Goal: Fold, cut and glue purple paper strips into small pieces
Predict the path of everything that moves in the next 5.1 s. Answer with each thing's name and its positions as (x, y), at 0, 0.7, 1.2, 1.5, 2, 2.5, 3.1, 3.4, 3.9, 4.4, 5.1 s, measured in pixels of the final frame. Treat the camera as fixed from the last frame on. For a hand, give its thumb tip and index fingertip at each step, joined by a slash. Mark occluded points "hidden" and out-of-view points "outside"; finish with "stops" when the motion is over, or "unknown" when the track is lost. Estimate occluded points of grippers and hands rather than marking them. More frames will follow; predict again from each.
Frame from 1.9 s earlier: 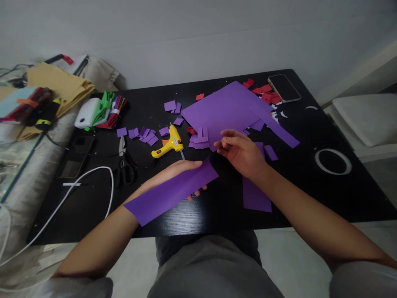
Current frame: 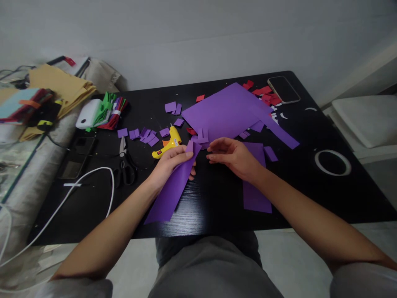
long purple paper strip: (174, 184) (186, 183) (184, 187) (185, 196) (183, 190) (182, 192) (182, 192) (181, 191) (180, 192) (181, 192) (186, 188)
left hand: (195, 152)/(193, 157) (207, 164)/(204, 168) (207, 165)/(201, 169) (204, 162)/(199, 167) (203, 162)/(200, 167) (203, 164)/(200, 169) (202, 164)/(200, 168) (202, 163)/(200, 166) (203, 163)/(200, 167) (203, 163)/(200, 168) (199, 156)/(197, 163)
right hand: (209, 158)/(212, 147) (205, 156)/(209, 161) (205, 158)/(207, 164) (202, 167)/(203, 170) (201, 169)/(204, 165) (202, 168)/(204, 164) (202, 169)/(203, 164) (202, 168)/(203, 163) (201, 168)/(204, 164) (201, 165)/(205, 166) (205, 161)/(208, 163)

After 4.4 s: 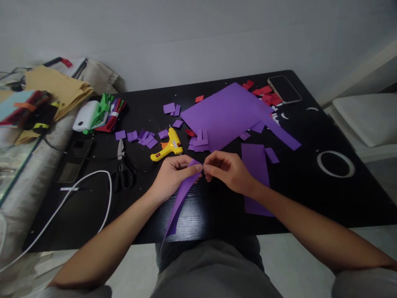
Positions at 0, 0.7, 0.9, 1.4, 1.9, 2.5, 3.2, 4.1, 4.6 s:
long purple paper strip: (180, 197) (185, 192) (185, 192) (188, 191) (201, 145) (211, 190) (213, 198) (216, 201) (218, 203)
left hand: (203, 166)/(200, 171) (199, 159)/(196, 166) (203, 162)/(198, 169) (203, 167)/(199, 173) (180, 151)/(177, 153) (199, 169)/(194, 171) (210, 177)/(199, 176) (205, 171)/(199, 174) (200, 172)/(202, 165)
right hand: (201, 169)/(204, 169) (204, 164)/(208, 166) (205, 165)/(208, 168) (207, 156)/(211, 161) (230, 133)/(233, 137) (198, 177)/(201, 178) (202, 162)/(202, 166) (201, 164)/(202, 167) (201, 167)/(200, 169)

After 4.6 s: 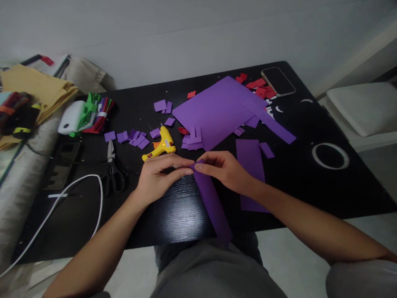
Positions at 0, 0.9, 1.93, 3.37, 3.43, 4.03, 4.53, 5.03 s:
long purple paper strip: (212, 203) (212, 203) (212, 198) (189, 173) (186, 170) (177, 161) (166, 154) (179, 165)
left hand: (193, 172)/(195, 164) (192, 171)/(192, 164) (188, 163)/(186, 170) (180, 150)/(176, 156) (176, 147)/(173, 152) (178, 149)/(177, 152) (169, 143)/(168, 145) (163, 139)/(163, 143)

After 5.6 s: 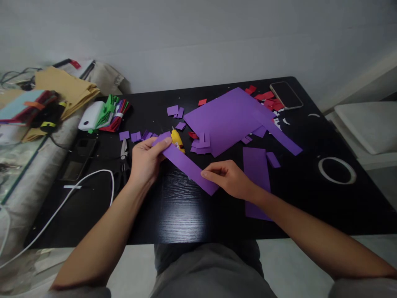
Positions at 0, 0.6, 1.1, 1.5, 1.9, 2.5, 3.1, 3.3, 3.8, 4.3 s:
long purple paper strip: (184, 164) (181, 163) (202, 192) (202, 183) (201, 183) (198, 181) (190, 183) (188, 184) (185, 187) (185, 197)
left hand: (173, 139)/(170, 143) (168, 135)/(164, 140) (198, 157)/(196, 161) (196, 154)/(195, 160) (197, 154)/(195, 160) (198, 156)/(197, 160) (208, 168)/(204, 168) (208, 168)/(203, 169) (208, 171)/(202, 176) (207, 169)/(205, 173)
right hand: (200, 174)/(200, 180) (212, 167)/(227, 177) (199, 174)/(204, 176) (202, 165)/(205, 169) (202, 164)/(205, 168) (202, 166)/(205, 168) (200, 174)/(205, 179) (204, 171)/(206, 169) (206, 160)/(212, 160) (203, 167)/(208, 162)

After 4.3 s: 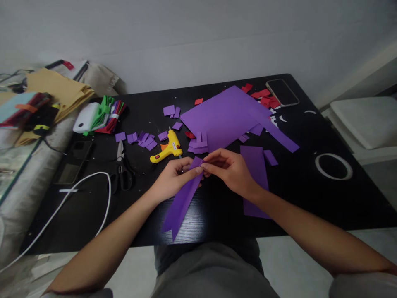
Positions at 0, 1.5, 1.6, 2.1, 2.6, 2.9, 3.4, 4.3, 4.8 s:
long purple paper strip: (183, 198) (175, 199) (175, 199) (176, 197) (174, 205) (175, 203) (179, 205) (178, 201) (187, 185)
right hand: (200, 167)/(205, 162) (201, 171)/(201, 165) (200, 171)/(201, 166) (200, 171)/(201, 167) (200, 173)/(200, 170) (200, 169)/(201, 168) (199, 171)/(203, 171) (200, 165)/(203, 170) (207, 153)/(210, 159)

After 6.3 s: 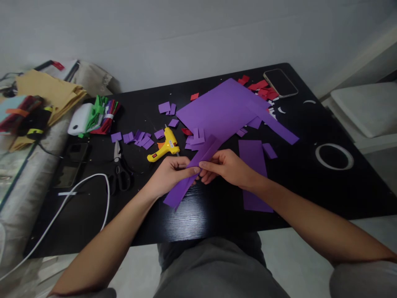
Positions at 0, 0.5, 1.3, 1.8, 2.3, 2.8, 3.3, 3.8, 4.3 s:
long purple paper strip: (192, 171) (195, 166) (196, 162) (203, 153) (216, 138) (219, 138) (220, 139) (209, 174) (212, 187)
left hand: (203, 170)/(196, 176) (201, 168)/(197, 174) (199, 167)/(193, 175) (197, 167)/(194, 172) (195, 167)/(190, 149) (189, 155)/(189, 154) (187, 152)/(182, 151) (173, 143)/(166, 138) (200, 162)/(192, 158)
right hand: (195, 167)/(199, 171) (197, 161)/(201, 167) (197, 162)/(199, 169) (200, 155)/(204, 162) (205, 147)/(206, 156) (208, 144)/(208, 153) (206, 146)/(205, 152) (200, 159)/(195, 159) (193, 172)/(193, 170)

